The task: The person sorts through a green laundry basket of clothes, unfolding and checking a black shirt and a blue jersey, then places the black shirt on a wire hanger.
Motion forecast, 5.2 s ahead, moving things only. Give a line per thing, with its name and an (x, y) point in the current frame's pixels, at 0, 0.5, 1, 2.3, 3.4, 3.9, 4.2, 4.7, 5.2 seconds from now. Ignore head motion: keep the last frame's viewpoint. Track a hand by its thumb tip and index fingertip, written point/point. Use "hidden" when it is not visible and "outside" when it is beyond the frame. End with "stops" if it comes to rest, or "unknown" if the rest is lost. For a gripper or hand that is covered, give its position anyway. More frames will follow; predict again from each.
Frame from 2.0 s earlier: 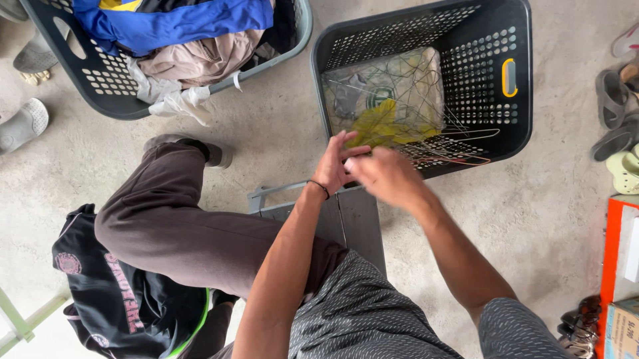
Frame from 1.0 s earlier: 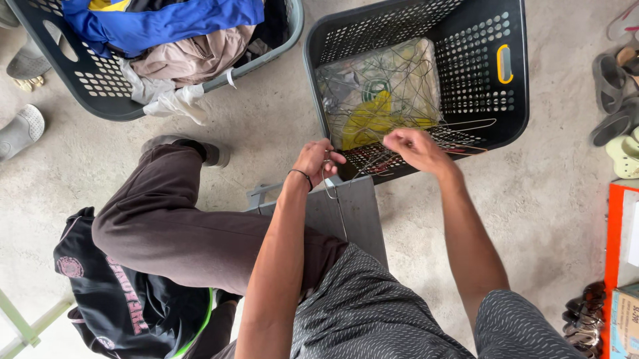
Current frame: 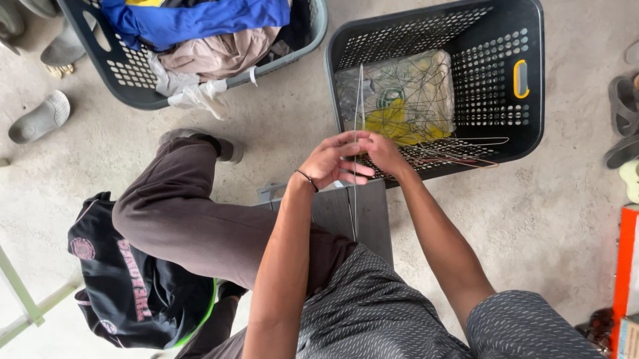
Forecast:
black shirt with pink print: (138, 284) (138, 284) (138, 284) (138, 284) (103, 311) outside outside (126, 320) (138, 325)
thin wire hanger: (356, 155) (294, 121) (140, 243) (159, 284) (176, 302) (172, 279) hidden hidden hidden
left hand: (355, 145)/(366, 135) (240, 153)/(249, 147) (139, 271)/(154, 262) (150, 285)/(151, 261) (171, 342)/(129, 336) outside outside outside outside
right hand: (363, 141)/(357, 138) (320, 102)/(333, 115) (129, 229)/(145, 215) (177, 294)/(139, 269) (205, 303)/(163, 301) (194, 276)/(152, 271) (201, 284)/(165, 276) (198, 276)/(166, 271) (195, 273)/(170, 268)

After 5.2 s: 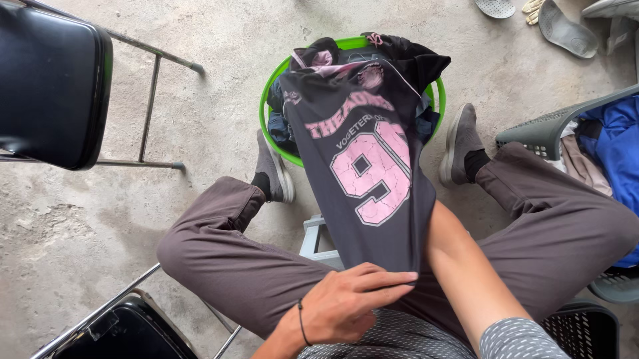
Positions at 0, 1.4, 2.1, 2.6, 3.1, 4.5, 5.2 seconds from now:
black shirt with pink print: (361, 150) (373, 174) (322, 118) (336, 114) (337, 154) (369, 147) (376, 165)
left hand: (368, 312)/(410, 288) (337, 149)/(331, 133) (217, 68)/(201, 63) (286, 128)/(269, 142) (313, 190)/(293, 199) (295, 167)/(281, 170) (335, 178)/(333, 184)
right hand: (351, 163)/(351, 133) (384, 199)/(381, 181) (395, 171)/(392, 160) (431, 74)/(427, 53) (366, 139)/(366, 140) (470, 104)/(474, 100) (370, 191)/(361, 182)

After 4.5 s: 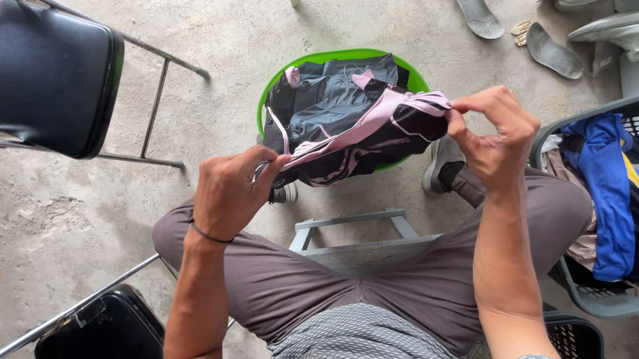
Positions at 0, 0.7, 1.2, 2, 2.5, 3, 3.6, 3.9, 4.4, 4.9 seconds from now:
black shirt with pink print: (354, 142) (363, 160) (356, 162) (370, 148) (369, 173) (360, 144) (368, 177) (365, 174) (371, 167) (374, 149)
thin wire hanger: hidden (346, 173) (360, 141) (395, 100) (427, 81) outside (351, 93) (376, 84) (417, 64) (454, 26)
left hand: (287, 158)/(274, 161) (325, 173)/(324, 181) (353, 142)/(342, 150) (323, 144)/(319, 116) (313, 159)/(304, 133) (219, 41)/(218, 54) (285, 132)/(307, 119) (308, 130)/(327, 101) (308, 133)/(305, 120) (265, 115)/(256, 122)
right hand: (451, 108)/(455, 105) (359, 189)/(351, 180) (382, 146)/(382, 150) (418, 102)/(425, 97) (481, 64)/(476, 64) (517, 47)/outside (460, 92)/(461, 87) (439, 51)/(420, 59) (423, 34)/(450, 57) (428, 25)/(461, 31)

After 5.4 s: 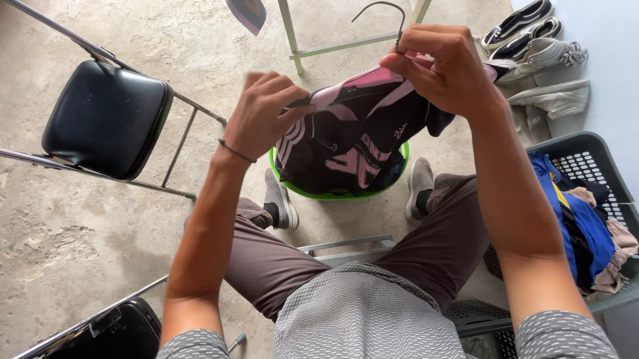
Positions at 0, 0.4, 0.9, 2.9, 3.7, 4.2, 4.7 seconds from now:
black shirt with pink print: (354, 135) (355, 138) (374, 138) (350, 71) (349, 84) (373, 76) (315, 82)
thin wire hanger: (397, 60) (388, 79) (414, 66) hidden hidden hidden hidden
left hand: (315, 110)/(310, 101) (337, 86)/(343, 97) (301, 103)/(303, 99) (166, 8)/(176, 7) (243, 55)/(225, 26) (253, 46)/(255, 34) outside
right hand: (386, 65)/(400, 64) (381, 93)/(381, 84) (412, 62)/(423, 72) unknown

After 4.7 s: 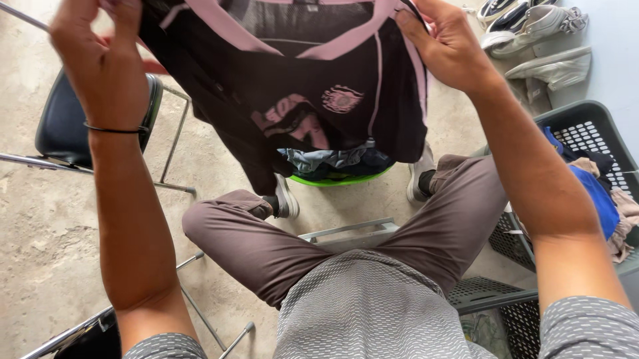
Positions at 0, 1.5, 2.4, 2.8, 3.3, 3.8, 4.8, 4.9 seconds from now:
black shirt with pink print: (295, 85) (329, 136) (336, 144) (337, 147) (337, 138) (339, 151) stops
left hand: outside (277, 154)/(278, 151) (322, 166)/(314, 143) (322, 167)/(315, 144) (331, 158)/(326, 134) (475, 140)/(484, 128) (468, 316)/(472, 316) (465, 312)/(469, 313)
right hand: (400, 20)/(386, 0) (383, 147)/(378, 143) (353, 166)/(351, 146) (353, 165)/(351, 145) (353, 158)/(354, 142) (494, 139)/(493, 132) (432, 319)/(436, 321) (442, 315)/(437, 317)

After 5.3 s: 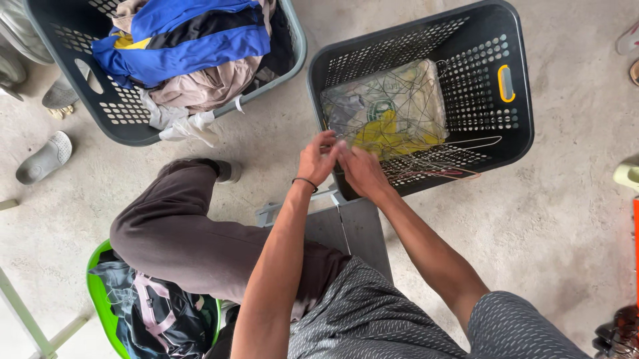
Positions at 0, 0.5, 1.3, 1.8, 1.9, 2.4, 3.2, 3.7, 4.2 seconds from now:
thin wire hanger: (344, 135) (349, 137) (366, 118) (364, 119) (362, 119) (319, 112) (269, 135) (211, 156) (214, 163)
blue jersey with black and yellow stripe: (185, 40) (185, 40) (185, 40) (185, 40) (185, 40) (185, 40) (185, 40) (185, 40) (210, 59)
left hand: (345, 146)/(332, 131) (339, 158)/(349, 160) (349, 158)/(356, 159) (353, 163)/(360, 163) (352, 164)/(360, 165) (350, 158)/(358, 163) (222, 134)/(220, 126) (216, 202)/(182, 188) (215, 208)/(183, 197)
right hand: (341, 158)/(342, 152) (344, 209)/(343, 183) (402, 148)/(396, 139) (425, 126)/(426, 114) (423, 126)/(427, 114) (398, 138)/(406, 130) (300, 104)/(299, 108) (211, 130)/(211, 131) (224, 59)/(226, 53)

